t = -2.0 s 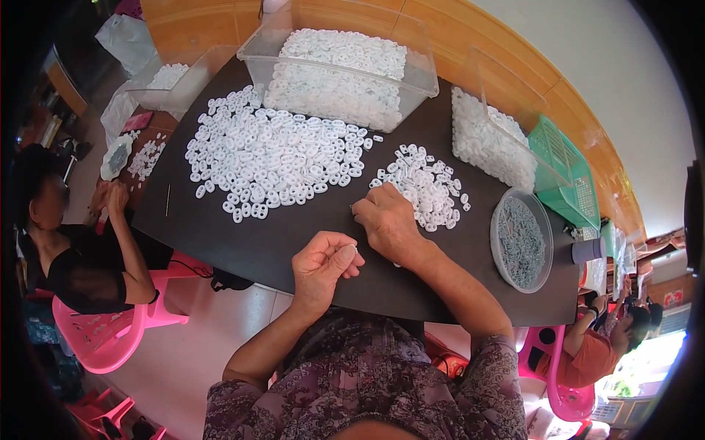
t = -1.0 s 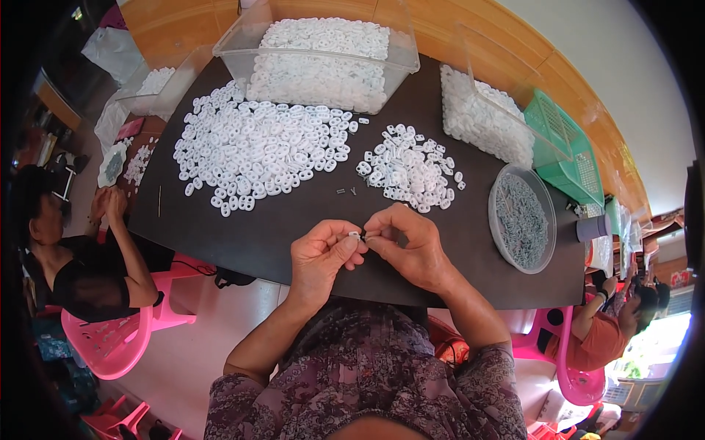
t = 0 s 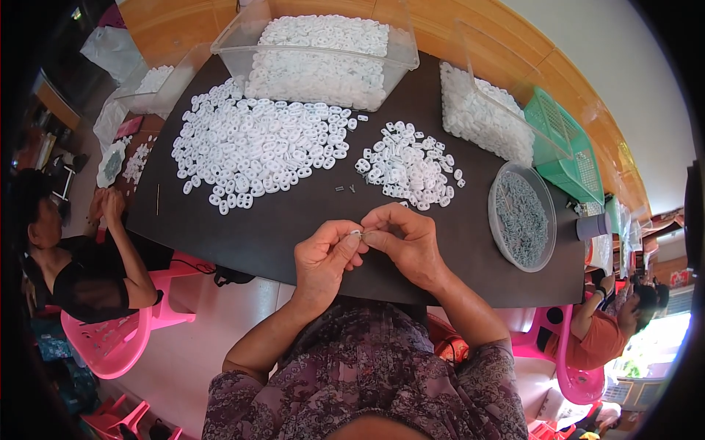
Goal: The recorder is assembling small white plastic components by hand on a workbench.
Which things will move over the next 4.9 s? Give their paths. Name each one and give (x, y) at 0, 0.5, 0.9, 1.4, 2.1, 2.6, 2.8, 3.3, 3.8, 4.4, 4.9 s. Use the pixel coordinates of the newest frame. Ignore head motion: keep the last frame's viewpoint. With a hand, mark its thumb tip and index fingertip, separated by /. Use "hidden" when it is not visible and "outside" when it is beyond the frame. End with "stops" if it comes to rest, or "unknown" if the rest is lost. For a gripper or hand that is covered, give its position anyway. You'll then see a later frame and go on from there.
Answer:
white oval cord-lock housing: hidden hidden hidden hidden (392, 216) (391, 218) (381, 227) (373, 232) (380, 226) stops
right hand: (366, 238)/(366, 227) (369, 234)/(368, 222) (371, 232)/(369, 227) (366, 232)/(368, 233) (411, 217)/(409, 207) (395, 222)/(396, 215) (384, 232)/(388, 223) (379, 239)/(375, 225) (385, 227)/(383, 219) (388, 221)/(382, 214) unknown

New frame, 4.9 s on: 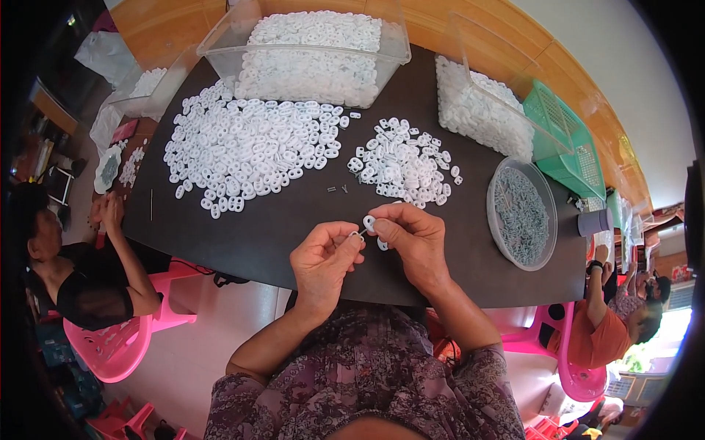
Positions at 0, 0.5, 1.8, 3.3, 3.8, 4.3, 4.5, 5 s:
white oval cord-lock housing: (370, 224) (368, 224) (359, 231) (366, 228) (363, 229) (359, 231) (359, 231) (355, 227)

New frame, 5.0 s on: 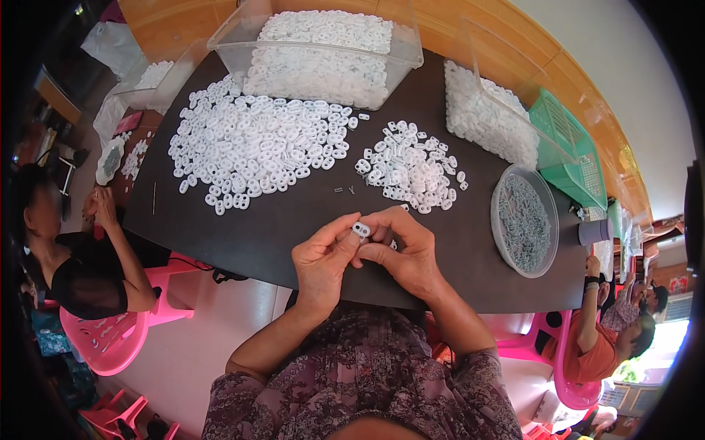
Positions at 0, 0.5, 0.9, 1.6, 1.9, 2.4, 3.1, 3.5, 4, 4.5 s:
small white plastic insert: (360, 234) (364, 238) (363, 242) (361, 242) (358, 244) (358, 248) (358, 249) (362, 253) (366, 255) (367, 255)
white oval cord-lock housing: (361, 229) (365, 231) (364, 236) (362, 237) (360, 238) (359, 242) (359, 244) (363, 249) (366, 252) (367, 253)
left hand: (356, 236)/(359, 214) (357, 238)/(360, 217) (355, 242)/(357, 224) (351, 242)/(355, 225) (353, 246)/(354, 222) (349, 244)/(354, 227) (352, 249)/(353, 228) (353, 253)/(357, 235) (359, 254)/(361, 240) (357, 252)/(362, 242)
right hand: (365, 244)/(366, 225) (365, 245)/(367, 224) (366, 249)/(367, 228) (364, 248)/(365, 229) (361, 252)/(364, 231) (358, 255)/(365, 230) (359, 255)/(366, 231) (357, 264)/(369, 236) (361, 262)/(373, 239) (363, 260)/(374, 241)

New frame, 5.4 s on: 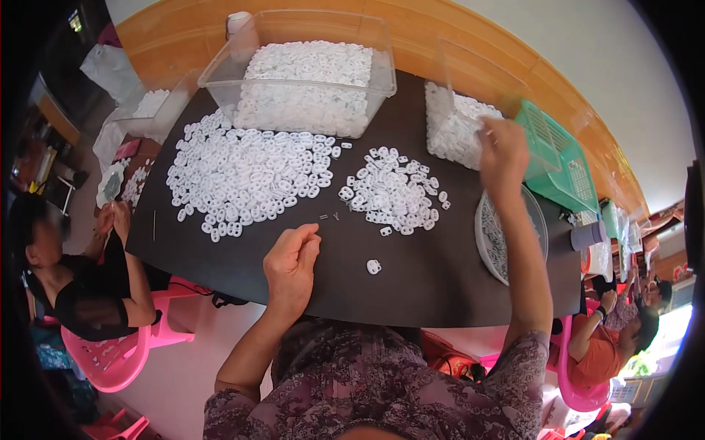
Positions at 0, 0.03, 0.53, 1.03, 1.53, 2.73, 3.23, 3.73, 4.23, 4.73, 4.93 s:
small metal spring: (336, 216) (336, 216) (335, 226) (335, 237) (342, 240) (401, 233) (407, 235) hidden hidden hidden hidden
left hand: (312, 241)/(312, 227) (312, 239)/(312, 226) (311, 235)/(311, 223) (321, 238)/(323, 228) (341, 240)/(341, 244) (355, 233)/(357, 229) (386, 238)/(385, 236) (383, 244)/(385, 239) (380, 242)/(385, 236) (384, 243)/(383, 235) (382, 243)/(379, 240)
right hand: (486, 127)/(488, 118) (468, 141)/(468, 132) (341, 223)/(345, 221) (345, 241)/(347, 239) (351, 242)/(351, 242) (407, 235)/(409, 229) (412, 235)/(414, 229) (407, 237)/(408, 230) stops

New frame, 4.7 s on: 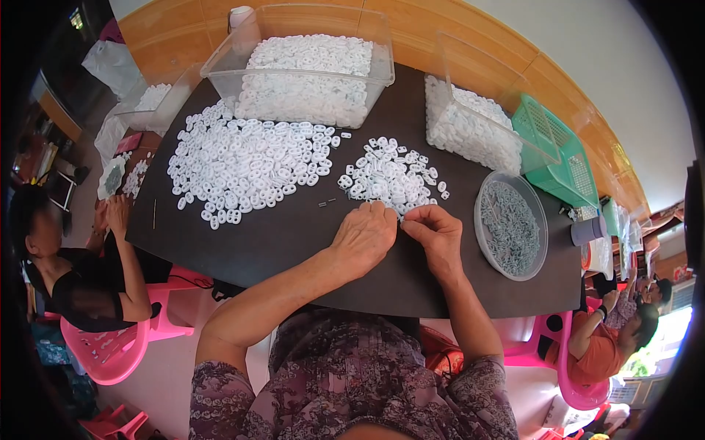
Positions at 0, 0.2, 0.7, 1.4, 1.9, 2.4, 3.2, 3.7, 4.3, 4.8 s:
small metal spring: hidden hidden (381, 242) (370, 251) hidden hidden (355, 242) (354, 242) stops
small white plastic insert: hidden hidden (364, 240) (364, 249) (357, 244) (355, 245) (349, 244) stops
left hand: (383, 233)/(382, 225) (381, 233)/(378, 230) (364, 240)/(366, 242) (365, 250)/(366, 250) (359, 247)/(361, 245) (356, 247)/(360, 243) (349, 246)/(353, 242) (346, 245)/(349, 242) (340, 247)/(343, 242) (344, 251)/(346, 244)
right hand: (406, 224)/(407, 217) (405, 225)/(407, 218) (387, 245)/(388, 233) (375, 253)/(378, 238) (370, 249)/(371, 237) (369, 247)/(368, 244) (362, 243)/(361, 243) (383, 229)/(380, 224) (394, 247)/(396, 234) (413, 229)/(415, 221)

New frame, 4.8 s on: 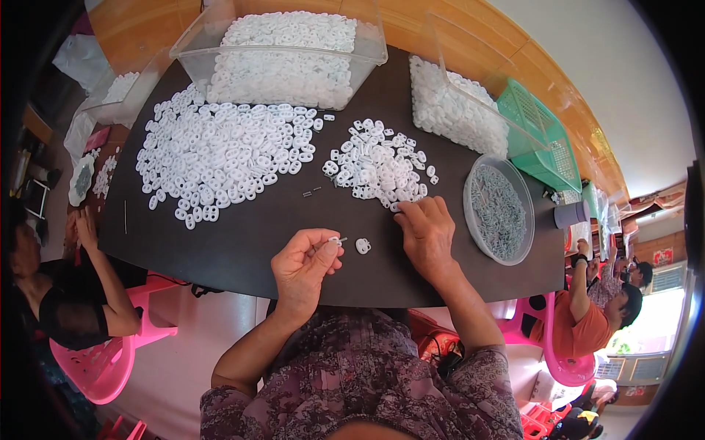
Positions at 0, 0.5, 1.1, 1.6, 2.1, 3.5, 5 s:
white oval cord-lock housing: (394, 207) (393, 218) (386, 229) (376, 234) (363, 233) (353, 233) (347, 235)
right hand: (403, 216)/(405, 208) (399, 221)/(402, 214) (389, 234)/(390, 222) (378, 234)/(371, 227) (370, 232)/(364, 223) (363, 233)/(359, 225) (359, 236)/(353, 228)

